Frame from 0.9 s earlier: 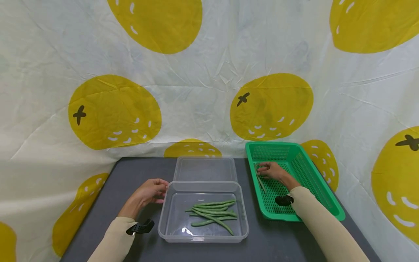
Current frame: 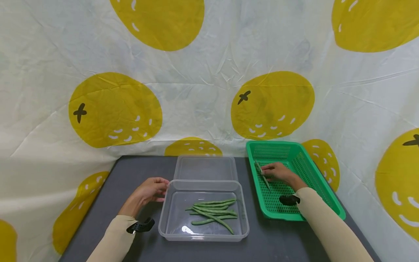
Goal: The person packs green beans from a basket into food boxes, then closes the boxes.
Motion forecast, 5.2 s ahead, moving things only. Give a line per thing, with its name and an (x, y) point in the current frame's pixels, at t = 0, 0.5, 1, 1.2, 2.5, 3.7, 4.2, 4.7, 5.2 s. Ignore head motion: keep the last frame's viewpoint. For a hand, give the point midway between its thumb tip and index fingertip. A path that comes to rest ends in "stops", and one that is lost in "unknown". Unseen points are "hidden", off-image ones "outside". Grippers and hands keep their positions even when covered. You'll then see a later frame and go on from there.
green bean: (264, 177) (268, 170) (266, 166) (264, 164) (239, 170) (225, 184) (219, 191) (215, 200) (215, 200)
right hand: (267, 171) (271, 167) (268, 162) (266, 161) (242, 170) (227, 185) (223, 192) (232, 183) (244, 169)

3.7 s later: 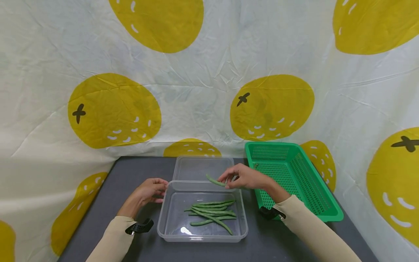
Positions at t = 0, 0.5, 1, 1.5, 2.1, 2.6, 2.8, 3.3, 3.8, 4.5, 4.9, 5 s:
green bean: (225, 185) (218, 192) (214, 201) stops
green bean: (257, 172) (257, 172) (257, 172) (257, 172) (257, 172) (257, 172) (257, 172) (257, 172) (257, 174) (262, 179) (261, 174) (261, 173)
right hand: (227, 186) (223, 193) (231, 184) (244, 170) (258, 161) (263, 164) (263, 167) (262, 171) (261, 175) (266, 173) stops

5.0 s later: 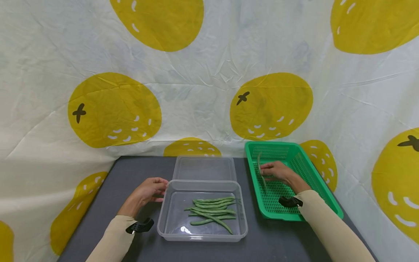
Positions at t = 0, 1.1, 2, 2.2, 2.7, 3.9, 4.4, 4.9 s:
green bean: (261, 171) (254, 165) (240, 169) (236, 172) (225, 176) (212, 200) stops
left hand: (171, 187) (171, 186) (171, 186) (171, 186) (171, 186) (170, 186) (171, 186) (172, 175)
right hand: (265, 170) (258, 165) (243, 169) (239, 171) (228, 177) (224, 182) (231, 164) (235, 156)

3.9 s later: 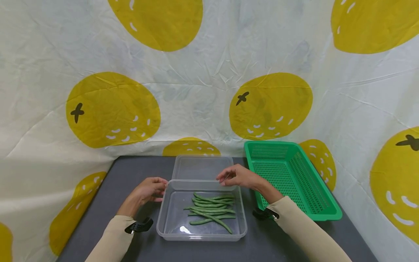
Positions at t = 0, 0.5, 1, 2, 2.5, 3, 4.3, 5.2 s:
translucent plastic lid: (204, 170) (204, 170) (204, 170) (204, 170) (203, 165) (202, 156) (204, 175) (202, 206)
left hand: (170, 186) (171, 186) (171, 176) (175, 161) (171, 158) (170, 151) (169, 170) (168, 189)
right hand: (224, 183) (230, 164) (235, 156) (240, 160) (234, 156) (238, 148) (245, 160) (240, 185)

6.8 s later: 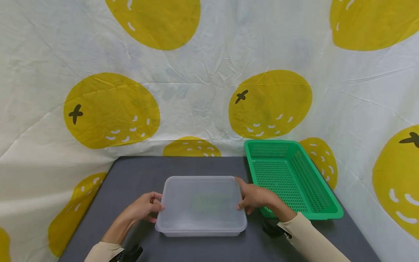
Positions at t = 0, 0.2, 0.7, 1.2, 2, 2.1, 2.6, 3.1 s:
left hand: (167, 203) (166, 205) (188, 190) (192, 195) (202, 197) (203, 197) (197, 192) (202, 193)
right hand: (239, 191) (239, 191) (221, 189) (219, 192) (210, 195) unknown

